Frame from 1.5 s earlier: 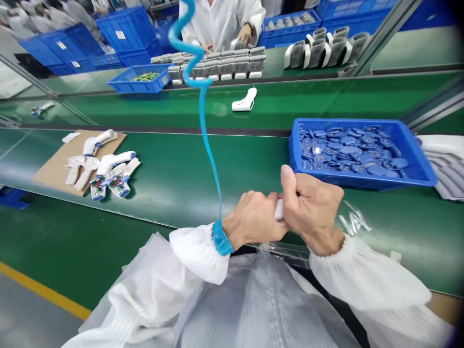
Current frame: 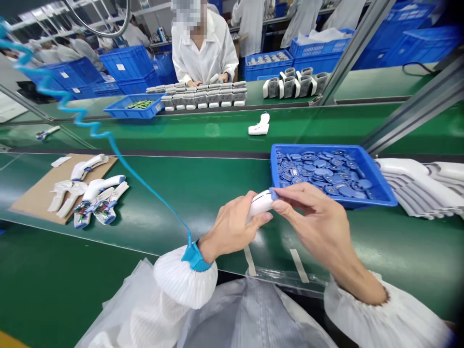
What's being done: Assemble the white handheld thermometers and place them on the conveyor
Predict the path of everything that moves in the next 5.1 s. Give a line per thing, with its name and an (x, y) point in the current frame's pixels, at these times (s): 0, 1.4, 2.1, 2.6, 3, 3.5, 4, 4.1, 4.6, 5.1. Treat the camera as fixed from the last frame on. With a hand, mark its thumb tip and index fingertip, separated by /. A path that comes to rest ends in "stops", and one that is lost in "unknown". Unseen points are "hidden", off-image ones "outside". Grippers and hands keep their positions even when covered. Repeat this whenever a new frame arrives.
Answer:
white handheld thermometer: (257, 205) (257, 225) (238, 215) (203, 146) (195, 130) stops
white handheld thermometer: (111, 202) (111, 202) (111, 202) (111, 202) (114, 202) (244, 221) (297, 245) (300, 245) (296, 245) (307, 244)
small blue end cap: (273, 194) (281, 237) hidden hidden hidden hidden hidden hidden hidden hidden
left hand: (271, 213)/(260, 213) (250, 205)/(241, 220) (221, 169)/(224, 192) (171, 138)/(170, 150) (121, 209)/(109, 211) (252, 233)/(241, 226) (292, 237)/(280, 238) (293, 234)/(283, 240) (307, 266)/(291, 247) (301, 236)/(290, 234)
right hand: (273, 200)/(270, 193) (258, 220)/(258, 229) (232, 210)/(240, 219) unknown

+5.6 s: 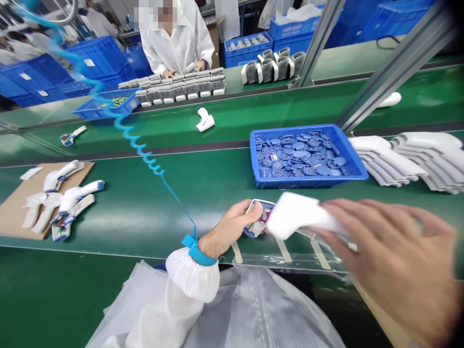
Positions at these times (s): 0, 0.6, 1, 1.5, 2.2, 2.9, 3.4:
white handheld thermometer: (262, 218) (251, 224) (249, 220) (221, 202) (236, 187) (240, 196) (249, 202)
left hand: (269, 205)/(269, 214) (268, 235)/(265, 227) (262, 226)/(252, 216) (214, 211)/(214, 199) (250, 195)/(242, 189) (252, 207)/(243, 201) (254, 210)/(248, 207)
right hand: (315, 229)/(310, 212) (245, 197)/(259, 217) (249, 180)/(252, 206) (273, 157)/(277, 155) (250, 166)/(242, 167) (255, 185)/(250, 170) (260, 200)/(253, 197)

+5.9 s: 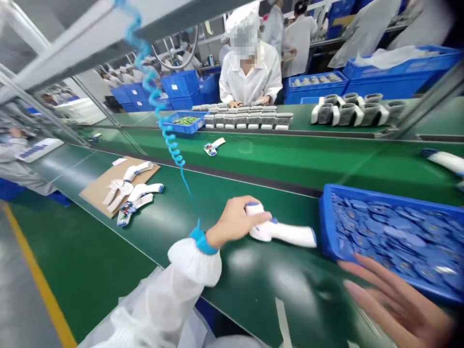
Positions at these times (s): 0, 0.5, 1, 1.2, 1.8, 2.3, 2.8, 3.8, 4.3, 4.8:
white handheld thermometer: (277, 230) (270, 150) stops
white handheld thermometer: (214, 147) (243, 179) (273, 211) (317, 292) (330, 309) outside outside outside outside (295, 260)
white thermometer half shell: hidden hidden hidden hidden outside outside (427, 334) hidden hidden hidden

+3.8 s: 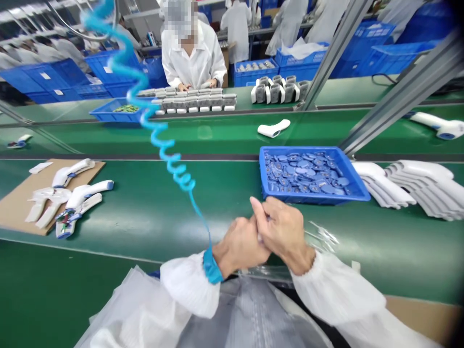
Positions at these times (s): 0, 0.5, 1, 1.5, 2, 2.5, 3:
white handheld thermometer: (260, 233) (254, 225) (231, 201) (240, 200) (256, 192) (266, 193) (270, 191)
small blue end cap: hidden hidden hidden hidden (278, 185) (280, 187) (284, 192)
left hand: (265, 242)/(267, 232) (259, 232)/(245, 226) (231, 208)/(227, 206) (250, 204)/(240, 210) (267, 202)/(262, 197) (272, 203)/(270, 190) (267, 206)/(265, 188)
right hand: (252, 201)/(264, 226) (267, 187)/(266, 204) (289, 171)/(287, 175) (277, 174)/(276, 172) (279, 184)/(273, 178) (280, 192)/(272, 181) (281, 195)/(274, 188)

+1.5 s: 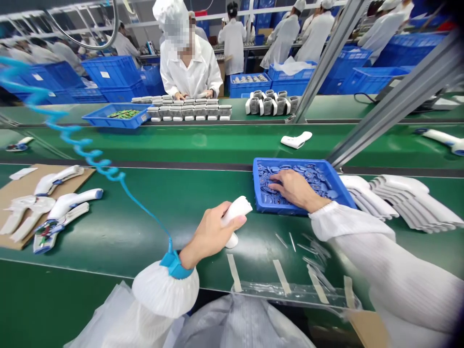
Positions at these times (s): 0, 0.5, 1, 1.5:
white handheld thermometer: (234, 215) (249, 208) (255, 210) (258, 209)
small blue end cap: hidden (271, 197) (273, 201) (277, 206)
left hand: (244, 216)/(234, 222) (261, 215)/(256, 209) (266, 217)/(264, 203) (261, 220)/(259, 200)
right hand: (271, 185)/(270, 182) (273, 197)/(267, 190) (274, 207)/(266, 195) (275, 210)/(268, 201)

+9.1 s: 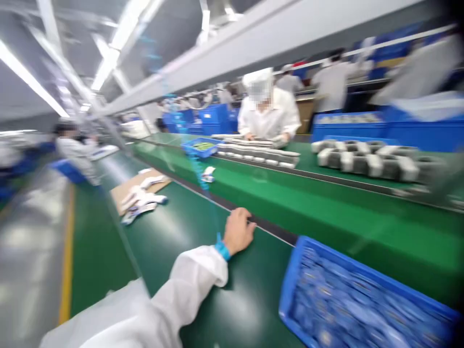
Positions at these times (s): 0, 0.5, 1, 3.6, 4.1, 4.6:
white handheld thermometer: (208, 175) (208, 175) (244, 213) (245, 344) outside outside

